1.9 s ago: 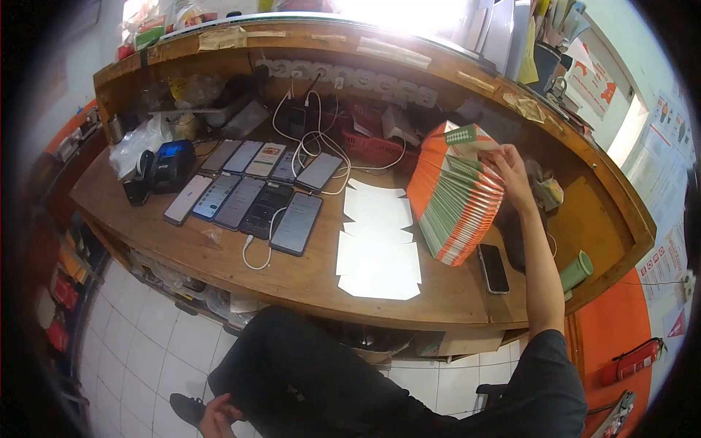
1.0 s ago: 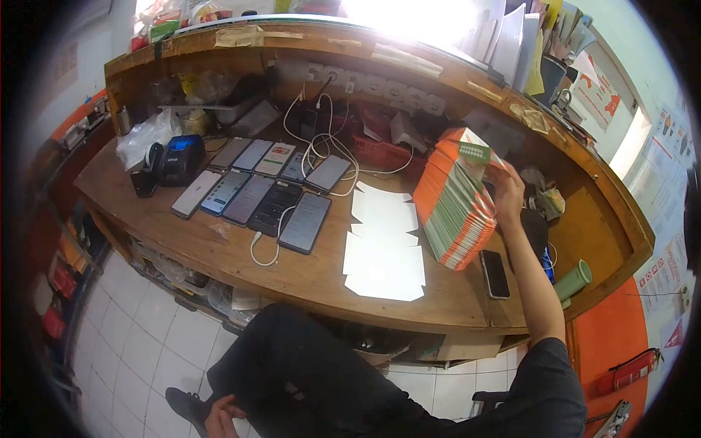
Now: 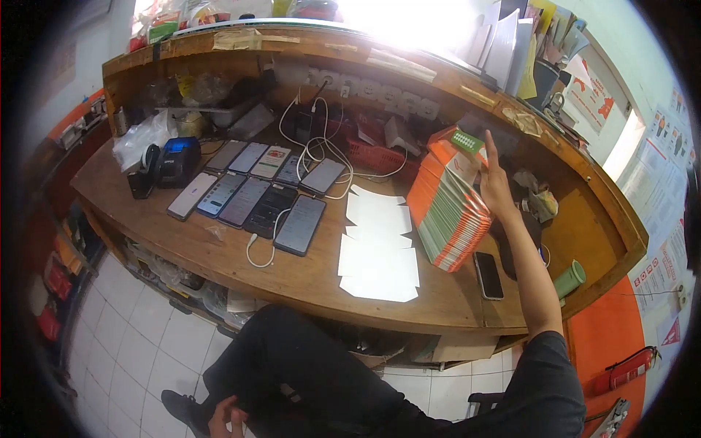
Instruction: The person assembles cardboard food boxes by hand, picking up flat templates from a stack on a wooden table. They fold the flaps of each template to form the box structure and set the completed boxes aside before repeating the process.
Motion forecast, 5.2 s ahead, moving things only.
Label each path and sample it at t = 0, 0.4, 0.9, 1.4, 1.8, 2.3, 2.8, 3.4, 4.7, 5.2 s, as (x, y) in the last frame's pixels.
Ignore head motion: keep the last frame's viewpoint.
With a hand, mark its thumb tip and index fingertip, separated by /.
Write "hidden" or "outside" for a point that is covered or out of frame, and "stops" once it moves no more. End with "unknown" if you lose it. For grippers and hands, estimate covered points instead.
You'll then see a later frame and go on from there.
folded orange and green food box: (461, 154) (452, 163) (454, 145) (460, 164) (450, 172) (441, 177) (451, 165) stops
left hand: (236, 408)/(236, 398) (241, 408)/(238, 395) (236, 407)/(234, 396) (242, 407)/(239, 395) (245, 410)/(240, 397) (245, 379)/(240, 372) (265, 354)/(249, 331) (278, 398)/(247, 375) (228, 376)/(212, 358) (195, 380)/(180, 372)
right hand: (486, 168)/(489, 134) (458, 173)/(453, 160) (486, 156)/(477, 138) (479, 179)/(470, 176) (459, 193)/(456, 184) (442, 197)/(436, 164) (438, 240)/(430, 206) (294, 391)/(267, 375) (306, 375)/(285, 353) (317, 359)/(305, 332)

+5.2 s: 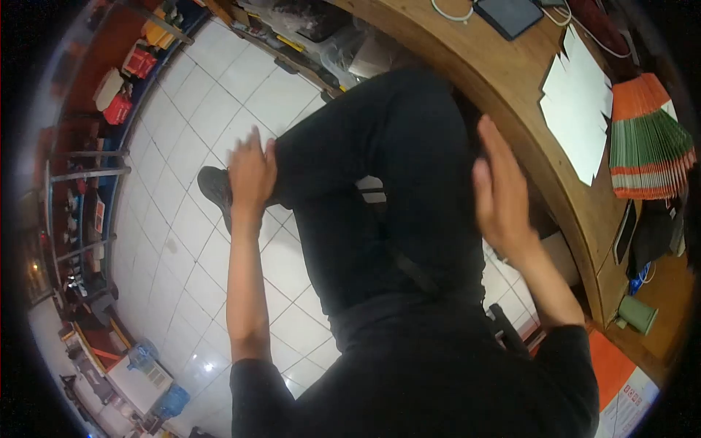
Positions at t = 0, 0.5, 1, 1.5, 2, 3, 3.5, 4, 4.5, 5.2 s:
printed cardboard box template with white inside: (577, 104) (577, 104) (586, 91) (648, 80) hidden (217, 43) (228, 36) (202, 39) (194, 45) (224, 41)
left hand: (269, 139)/(254, 126) (348, 230)/(357, 202) (443, 236)/(454, 196) (556, 169)/(569, 133) unknown
right hand: (462, 172)/(470, 127) (543, 174)/(559, 136) (616, 125)/(611, 130) unknown

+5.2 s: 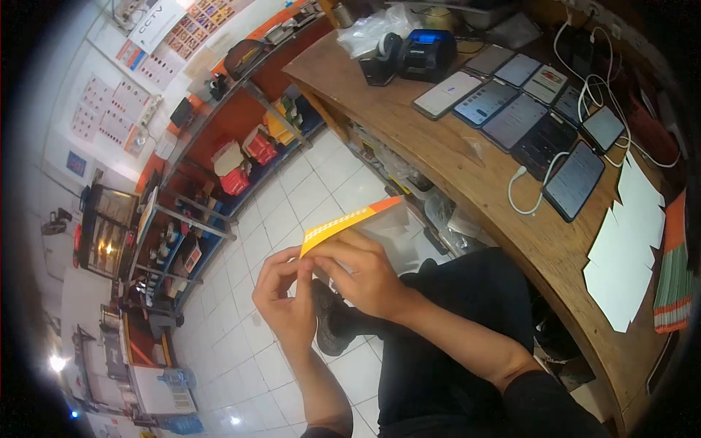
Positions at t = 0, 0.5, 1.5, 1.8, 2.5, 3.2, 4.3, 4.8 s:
printed cardboard box template with white inside: (348, 228) (308, 239) (281, 257) (285, 246) (312, 225) (329, 221) (347, 221) (389, 268)
left hand: (314, 262)/(310, 261) (255, 254)/(235, 256) (294, 270)/(295, 266) (294, 269)/(293, 268) (317, 266)/(315, 262) (303, 270)/(297, 276) (305, 277)/(298, 264) (311, 267)/(311, 263)
right hand: (323, 261)/(313, 249) (349, 228)/(346, 217) (317, 278)/(315, 278) (320, 273)/(319, 268) (334, 269)/(331, 259) (327, 260)/(324, 239) (337, 249)/(334, 230) (349, 285)/(344, 266)

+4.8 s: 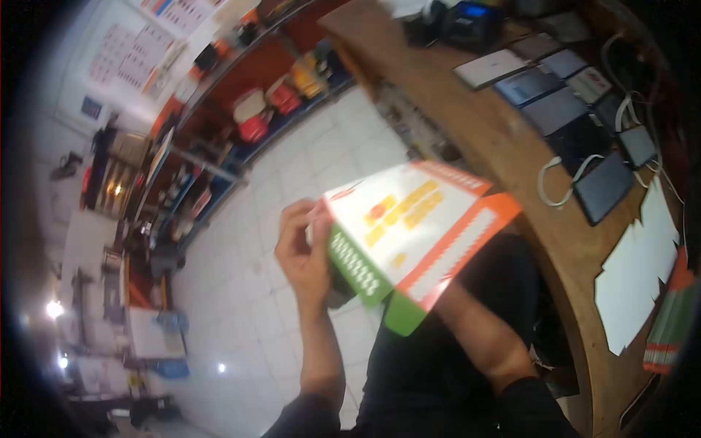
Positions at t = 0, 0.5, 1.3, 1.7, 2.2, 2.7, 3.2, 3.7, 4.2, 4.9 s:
printed cardboard box template with white inside: (407, 232) (405, 218) (386, 247) (304, 209) (280, 233) (264, 263) (275, 260) (301, 254) (343, 232) (330, 238)
left hand: (324, 218)/(325, 214) (322, 238)/(326, 228) (345, 239)/(331, 232) (306, 232)/(288, 230) (300, 228)/(287, 215) (306, 238)/(282, 225) (320, 244)/(299, 232) (275, 257)/(238, 255) (341, 247)/(343, 216) (267, 249)/(278, 225)
right hand: (362, 244)/(359, 222) (359, 231)/(357, 210) (360, 248)/(356, 225) (364, 199)/(365, 178) (334, 248)/(323, 238) (329, 236)/(327, 235) (336, 240)/(331, 235) (341, 224)/(348, 202) (352, 221)/(370, 174) (359, 232)/(360, 229)

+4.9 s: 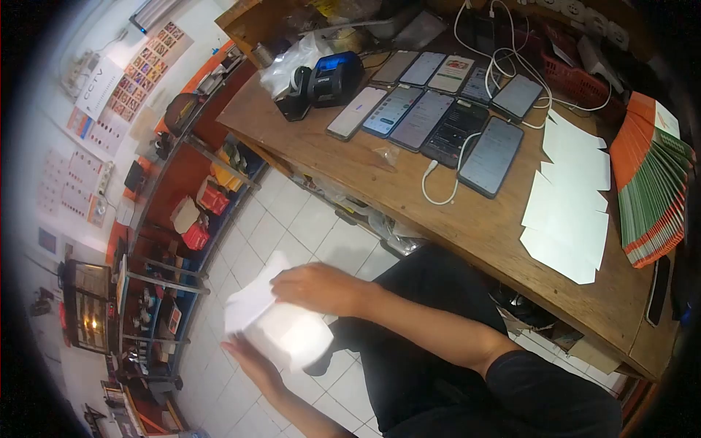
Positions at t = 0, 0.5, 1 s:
printed cardboard box template with white inside: (274, 312) (260, 328) (261, 308)
right hand: (290, 299)/(291, 297) (271, 290)/(259, 289) (268, 299)/(278, 283)

